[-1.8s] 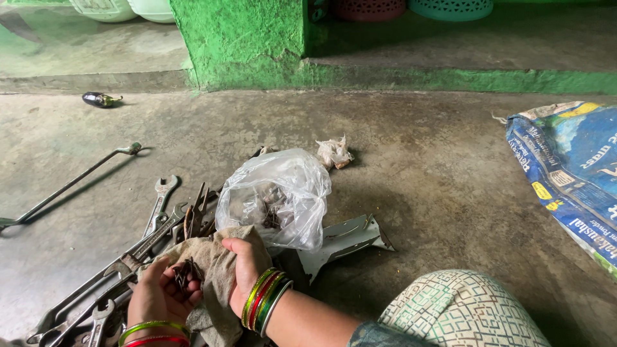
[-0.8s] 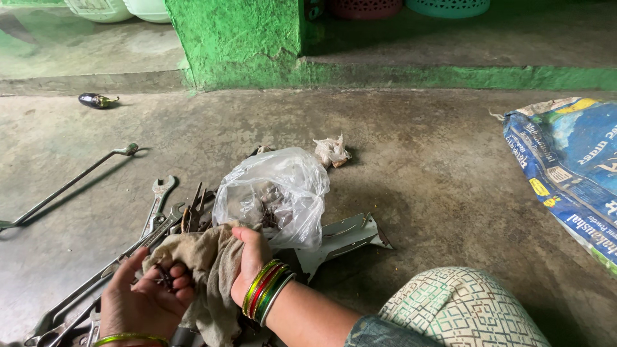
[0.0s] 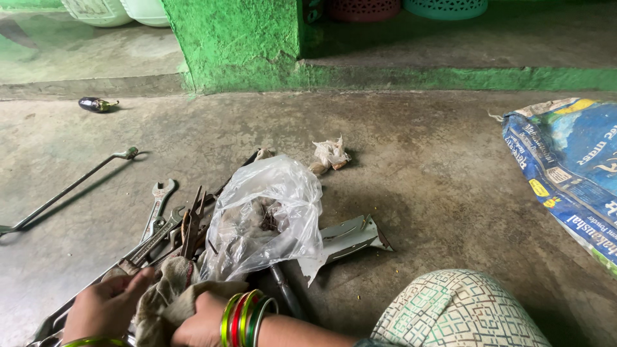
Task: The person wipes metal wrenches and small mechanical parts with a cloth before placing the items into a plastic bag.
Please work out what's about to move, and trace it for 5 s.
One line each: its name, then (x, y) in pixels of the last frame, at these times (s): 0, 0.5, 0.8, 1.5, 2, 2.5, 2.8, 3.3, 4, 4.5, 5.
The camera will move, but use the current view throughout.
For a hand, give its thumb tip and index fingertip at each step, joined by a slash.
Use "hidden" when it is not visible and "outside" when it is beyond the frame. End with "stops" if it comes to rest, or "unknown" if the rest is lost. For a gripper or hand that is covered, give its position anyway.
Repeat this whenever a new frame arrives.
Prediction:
beige cloth rag: (172, 304) (205, 308) (206, 314) (183, 296) (176, 293) (184, 296) (169, 270) stops
translucent white plastic bag: (262, 214) (262, 214) (262, 214) (262, 214) (262, 214) (262, 214) (275, 212) (264, 189) (274, 176) (254, 190) (239, 207)
handful of rusty screws: hidden hidden hidden hidden (100, 266) (126, 293) (182, 268) (234, 236) hidden hidden hidden
left hand: (145, 267)/(138, 283) (206, 246)/(203, 233) (207, 256)/(209, 247) (142, 250)/(148, 249) (93, 233)/(98, 258) (125, 272)/(136, 257) (180, 244)/(180, 250) (230, 224)/(235, 212) (224, 190)/(232, 184) (224, 210)/(232, 211) (145, 207)/(157, 202)
right hand: (180, 330)/(208, 307) (195, 289)/(214, 281) (201, 278)/(214, 274) (211, 266)/(212, 269) (190, 245)/(184, 254) (206, 263)/(210, 272) (235, 244)/(243, 242) (267, 214)/(281, 198) (259, 197)/(273, 194) (265, 206)/(271, 202) (241, 271)/(246, 259)

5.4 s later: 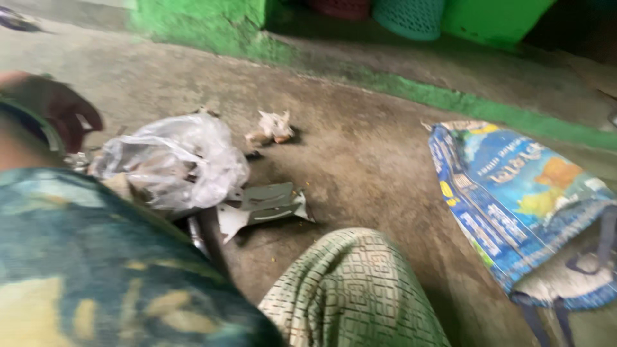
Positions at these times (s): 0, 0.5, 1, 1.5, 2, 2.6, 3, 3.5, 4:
beige cloth rag: (118, 187) (134, 266) (116, 245) (119, 204) (100, 172) (121, 198) (114, 186) (113, 183) (116, 189)
left hand: (43, 128)/(60, 124) (37, 253)/(58, 240) (50, 267)/(73, 257) (130, 223)/(88, 182) (53, 170)/(42, 167) (94, 215)/(59, 181) (136, 219)/(130, 223) (138, 225)/(130, 225) (100, 215)/(87, 204)
right hand: (160, 219)/(167, 209) (111, 265)/(117, 246) (153, 285)/(156, 268) (151, 239)/(151, 229) (137, 208)/(156, 193) (167, 163)/(165, 163) (160, 209)/(162, 217) (142, 225)/(138, 203) (151, 230)/(131, 208)

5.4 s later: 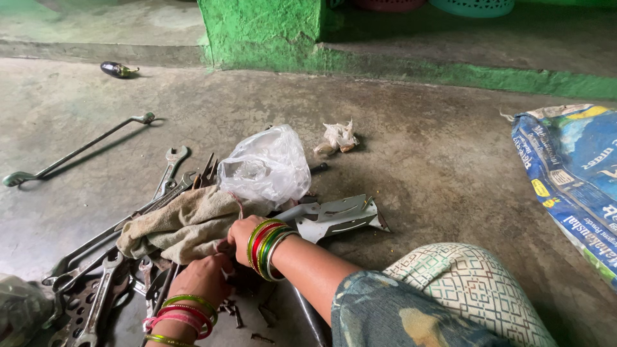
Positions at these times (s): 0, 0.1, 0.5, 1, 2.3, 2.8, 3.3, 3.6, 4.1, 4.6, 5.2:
left hand: (227, 284)/(229, 271) (230, 278)/(221, 267) (202, 250)/(198, 230) (201, 275)/(203, 261) (225, 274)/(231, 248) (246, 280)/(242, 262) (233, 312)/(233, 297) (223, 334)/(229, 322) (206, 325)/(216, 321) (215, 301)/(207, 299) (206, 260)/(209, 265)
right hand: (244, 250)/(237, 253) (245, 243)/(228, 234) (241, 238)/(216, 215) (257, 245)/(247, 241) (259, 257)/(242, 244) (252, 258)/(245, 250) (266, 290)/(241, 270) (261, 319)/(242, 300) (252, 311)/(236, 300) (237, 288)/(219, 281) (209, 264)/(227, 269)

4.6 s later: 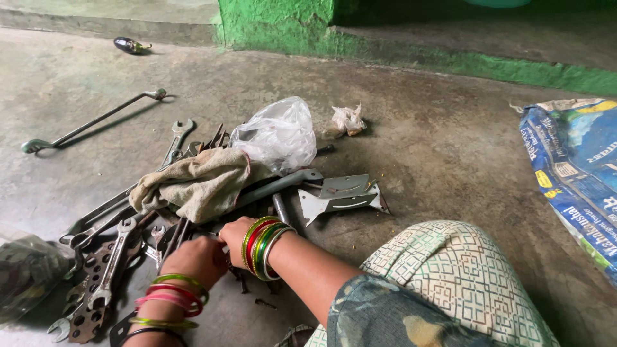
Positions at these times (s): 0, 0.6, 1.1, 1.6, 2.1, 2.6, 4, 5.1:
handful of rusty screws: (232, 259) (232, 259) (232, 259) hidden hidden hidden (224, 239) (237, 209)
left hand: (217, 264)/(209, 262) (210, 224)/(213, 230) (187, 229)/(168, 245) (220, 273)/(226, 264) (235, 275)/(232, 238) (238, 274)/(249, 247) (225, 250)/(227, 239) (215, 206)/(205, 193)
right hand: (238, 251)/(222, 245) (213, 226)/(230, 233) (229, 239)/(230, 233) (222, 241)/(220, 236) (225, 221)/(223, 223) (231, 216)/(229, 220) (237, 214)/(236, 227) (238, 188)/(224, 200)

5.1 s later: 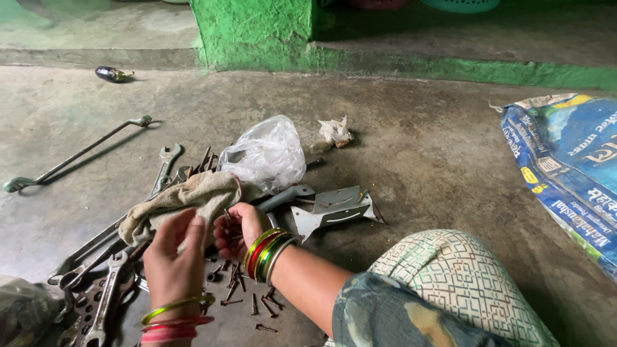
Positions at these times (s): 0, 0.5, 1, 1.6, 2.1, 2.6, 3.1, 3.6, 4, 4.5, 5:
beige cloth rag: (188, 202) (188, 202) (188, 202) (188, 202) (188, 202) (190, 206) (191, 214) (192, 218) (153, 226) (193, 241) (197, 231)
handful of rusty screws: (232, 229) (214, 245) (196, 260) (182, 261) (184, 262) hidden hidden hidden hidden hidden hidden
left hand: (209, 231)/(198, 218) (202, 247)/(216, 233) (188, 240)/(207, 232) (176, 229)/(183, 232) (173, 241)/(188, 237) (216, 239)/(192, 239) (229, 253)/(228, 258) (155, 243)/(167, 246) (83, 239)/(105, 225) (188, 272)/(192, 273) (232, 231)/(216, 237)
right hand: (232, 209)/(219, 223) (201, 224)/(197, 246) (184, 210)/(181, 225) (227, 203)/(220, 212) (228, 206)/(222, 214) (230, 207)/(224, 214) (230, 198)/(220, 214) (244, 198)/(238, 206) (232, 196)/(230, 194) (237, 193)/(238, 185) (236, 179)/(228, 186)

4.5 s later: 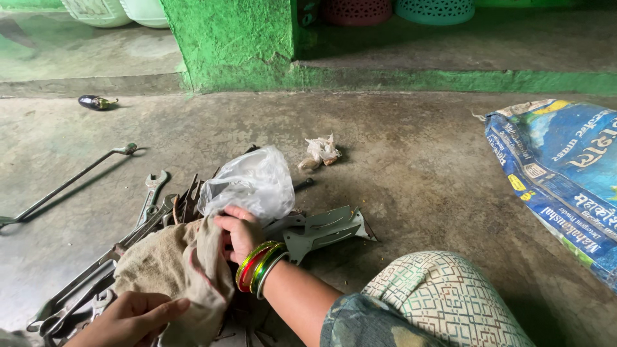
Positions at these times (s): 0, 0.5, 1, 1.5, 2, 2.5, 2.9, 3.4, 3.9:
beige cloth rag: (178, 273) (179, 264) (146, 257) (187, 267) (197, 250) (189, 253) (187, 259) (172, 268) (175, 272)
handful of rusty screws: hidden hidden (59, 290) (85, 287) (109, 284) (130, 281) hidden hidden hidden
left hand: (174, 307)/(179, 307) (217, 261)/(202, 267) (51, 254)/(73, 249) (191, 257)/(176, 278) (200, 286)/(208, 285) (143, 246)/(155, 251) (162, 240)/(169, 260) (130, 250)/(116, 259) (159, 239)/(140, 245)
right hand: (222, 219)/(223, 210) (219, 206)/(211, 213) (229, 202)/(232, 202) (193, 245)/(188, 237) (203, 227)/(197, 226) (194, 229)/(181, 229) (180, 242)/(168, 246) (190, 242)/(185, 239) (177, 237)/(174, 217)

